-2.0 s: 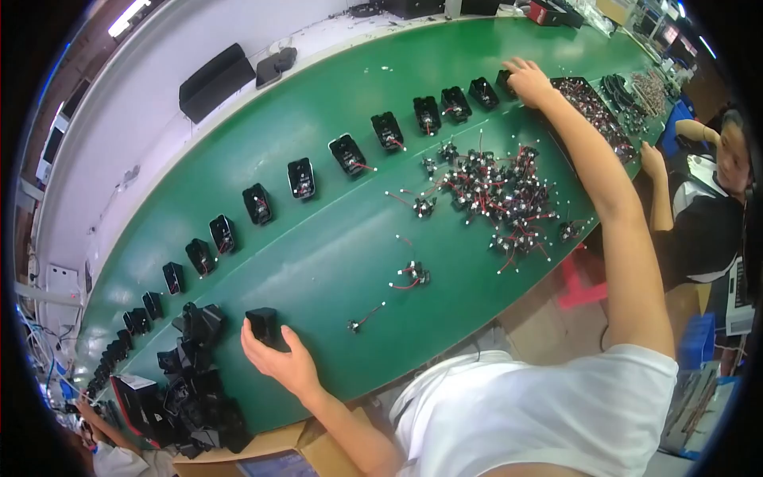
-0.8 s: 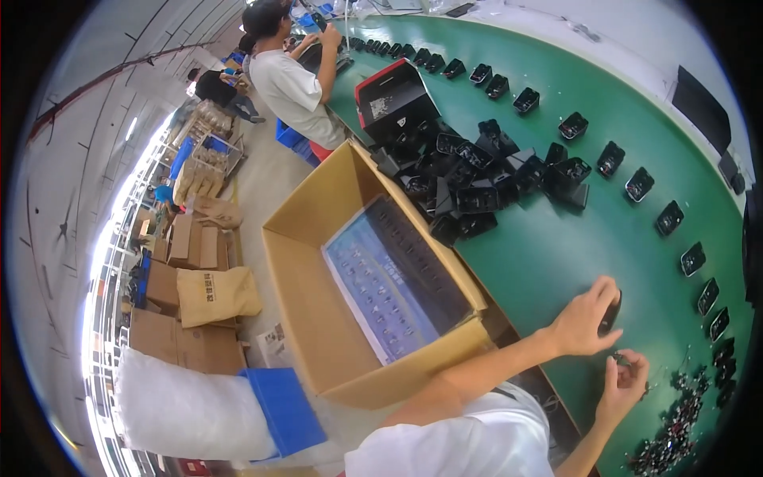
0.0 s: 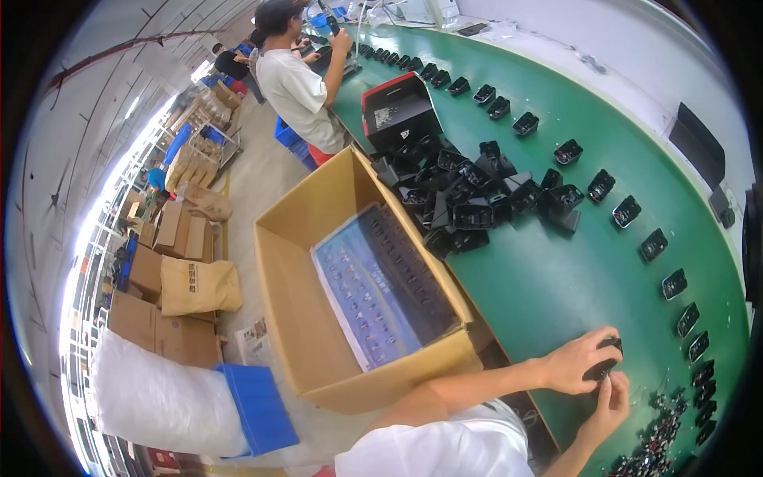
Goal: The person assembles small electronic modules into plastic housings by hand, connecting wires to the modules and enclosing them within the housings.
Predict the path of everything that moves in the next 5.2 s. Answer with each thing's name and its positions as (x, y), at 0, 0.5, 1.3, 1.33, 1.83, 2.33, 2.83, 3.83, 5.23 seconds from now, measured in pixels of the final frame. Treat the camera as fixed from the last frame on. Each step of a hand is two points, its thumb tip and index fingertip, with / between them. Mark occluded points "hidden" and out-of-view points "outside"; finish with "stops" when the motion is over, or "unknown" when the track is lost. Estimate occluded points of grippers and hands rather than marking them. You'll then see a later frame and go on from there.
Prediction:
black plastic housing: (603, 360) (607, 370) (603, 377) (603, 377) (591, 390) (590, 393) (587, 398) (597, 373) (585, 387)
small module with red wires: (607, 373) (609, 379) (613, 390) (613, 390) (593, 409) (589, 412) (590, 407) hidden hidden
left hand: (595, 382)/(614, 357) (600, 389)/(612, 371) (599, 396)/(606, 384) (598, 397)/(605, 384) (593, 403)/(589, 399) (593, 401)/(587, 400) (579, 411)/(602, 398) (597, 393)/(604, 377) (584, 405)/(592, 387)
right hand: (606, 382)/(608, 376) (609, 388)/(611, 385) (610, 400)/(614, 394) (609, 400)/(613, 395) (594, 415)/(600, 412) (587, 417)/(594, 415) (593, 412)/(600, 409) (616, 385)/(620, 379) (604, 396)/(610, 385)

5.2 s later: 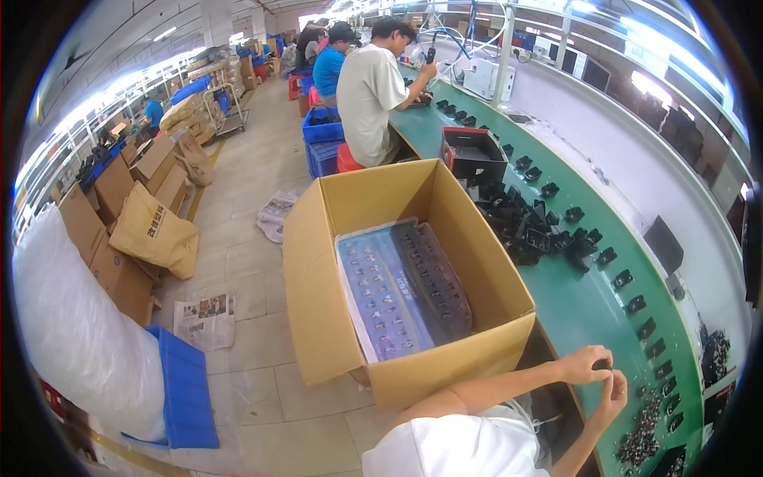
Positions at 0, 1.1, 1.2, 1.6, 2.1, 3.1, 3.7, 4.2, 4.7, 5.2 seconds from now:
black plastic housing: (602, 365) (609, 371) (612, 369) (626, 352) (633, 355) (627, 361) (629, 359) (629, 360) (630, 371) (648, 377)
left hand: (604, 376)/(605, 367) (605, 386)/(608, 377) (607, 386)/(609, 380) (613, 364)/(614, 366) (627, 352)/(622, 358) (609, 380)/(628, 345) (610, 388)/(628, 348) (609, 393)/(627, 360) (616, 414)/(630, 375) (636, 405)/(641, 375)
right hand: (611, 376)/(612, 371) (609, 390)/(608, 386) (609, 393)/(611, 391) (614, 374)/(621, 372) (618, 382)/(624, 380) (617, 379)/(629, 374) (612, 378)/(622, 377) (609, 384)/(617, 377) (595, 408)/(602, 395) (617, 407)/(621, 398)

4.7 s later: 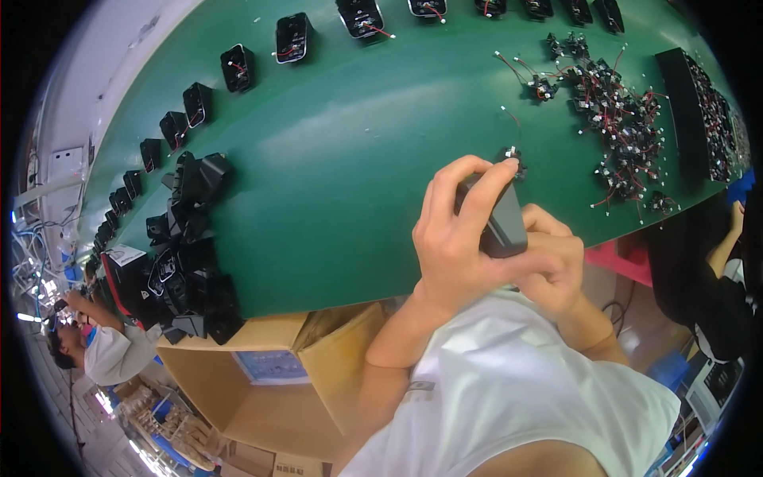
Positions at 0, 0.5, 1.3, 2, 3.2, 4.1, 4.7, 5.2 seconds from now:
black plastic housing: (497, 217) (558, 215) (581, 221) (627, 29) (615, 20) stops
small module with red wires: hidden hidden hidden hidden hidden hidden (486, 163) (472, 155)
left hand: (555, 265)/(505, 163) (581, 284)/(528, 141) (554, 257)/(561, 195) (505, 195)/(506, 166) (492, 199)/(491, 168) (493, 182)/(470, 162) (489, 178)/(465, 157) (460, 167)/(443, 156)
right hand: (510, 273)/(496, 249) (544, 274)/(537, 230) (589, 254)/(576, 249) (631, 50)/(629, 39) (657, 72)/(660, 52) (478, 199)/(480, 167) (486, 174)/(486, 144) (495, 170)/(499, 154)

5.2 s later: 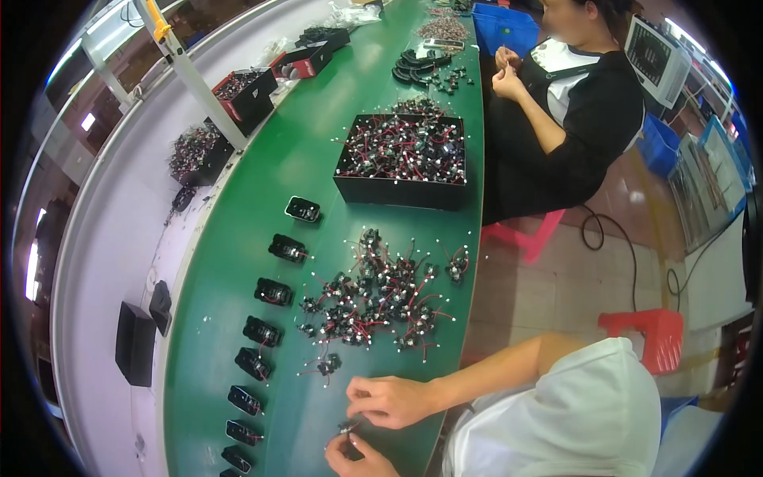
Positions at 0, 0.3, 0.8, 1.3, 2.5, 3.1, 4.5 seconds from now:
small module with red wires: (351, 425) (353, 427) (354, 426) (352, 426) (364, 410) (367, 390) (376, 426)
left hand: (355, 434)/(344, 437) (355, 435)/(344, 438) outside outside outside outside (399, 449)/(359, 449)
right hand: (368, 415)/(356, 413) (368, 421)/(363, 418) (369, 430)/(364, 423) (370, 430)/(367, 426) (375, 408)/(372, 407) (373, 389)/(371, 387) (386, 424)/(377, 423)

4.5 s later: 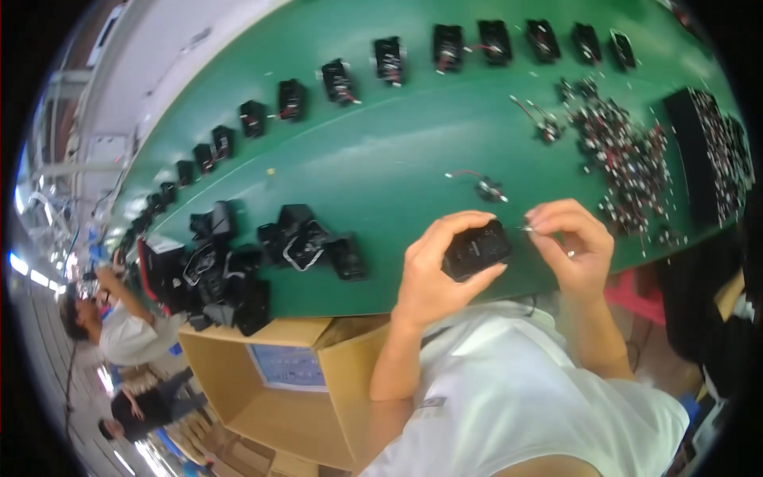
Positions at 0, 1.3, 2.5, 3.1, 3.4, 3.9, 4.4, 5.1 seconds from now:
black plastic housing: (477, 249) (487, 301) (493, 274) (486, 270) (505, 271) (531, 243) (508, 226) (498, 233)
small module with red wires: (526, 227) (490, 319) hidden hidden hidden hidden hidden hidden
left hand: (496, 267)/(479, 220) (459, 365)/(502, 239) (502, 255)/(492, 226) (495, 251)/(487, 224) (504, 251)/(499, 218) (542, 231)/(527, 203) (512, 220)/(500, 192) (502, 224)/(491, 196)
right hand: (531, 237)/(537, 227) (500, 327)/(516, 332) (506, 318)/(502, 283) (503, 313)/(492, 278) (513, 313)/(507, 283) (546, 274)/(533, 242) (525, 261)/(515, 238) (515, 275)/(503, 254)

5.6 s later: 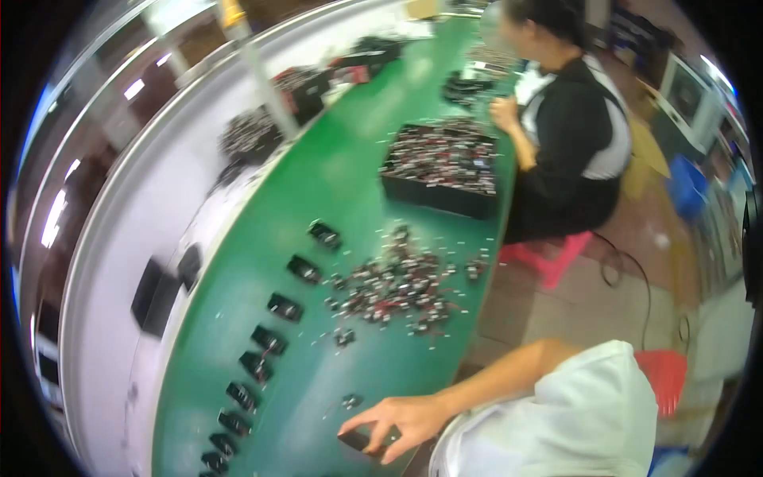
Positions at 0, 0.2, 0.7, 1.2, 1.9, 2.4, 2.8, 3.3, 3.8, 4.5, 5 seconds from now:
black plastic housing: (365, 438) (373, 412) (364, 427) (365, 386) (364, 163) (360, 193) (356, 201) stops
black plastic housing: hidden hidden hidden hidden outside outside (334, 454) (359, 423) (363, 413) (364, 434) (372, 430)
small module with red wires: (352, 402) (352, 402) (352, 402) (352, 402) (352, 402) (352, 402) (352, 402) (366, 380) (369, 368) (363, 436) (362, 434)
left hand: outside outside outside outside (343, 469)/outside outside (350, 452)/(315, 458) (377, 417)/(351, 420) (381, 407)/(352, 406) (363, 450)/(344, 407) (402, 432)/(354, 421)
right hand: (391, 460)/(375, 453) (398, 434)/(381, 424) (390, 448)/(373, 437) (391, 411)/(373, 400) (373, 187)/(364, 176) (379, 199)/(371, 197) (368, 252)/(348, 241) (377, 366)/(364, 367) (382, 349)/(368, 346) (389, 425)/(383, 421) (381, 423)/(376, 419)

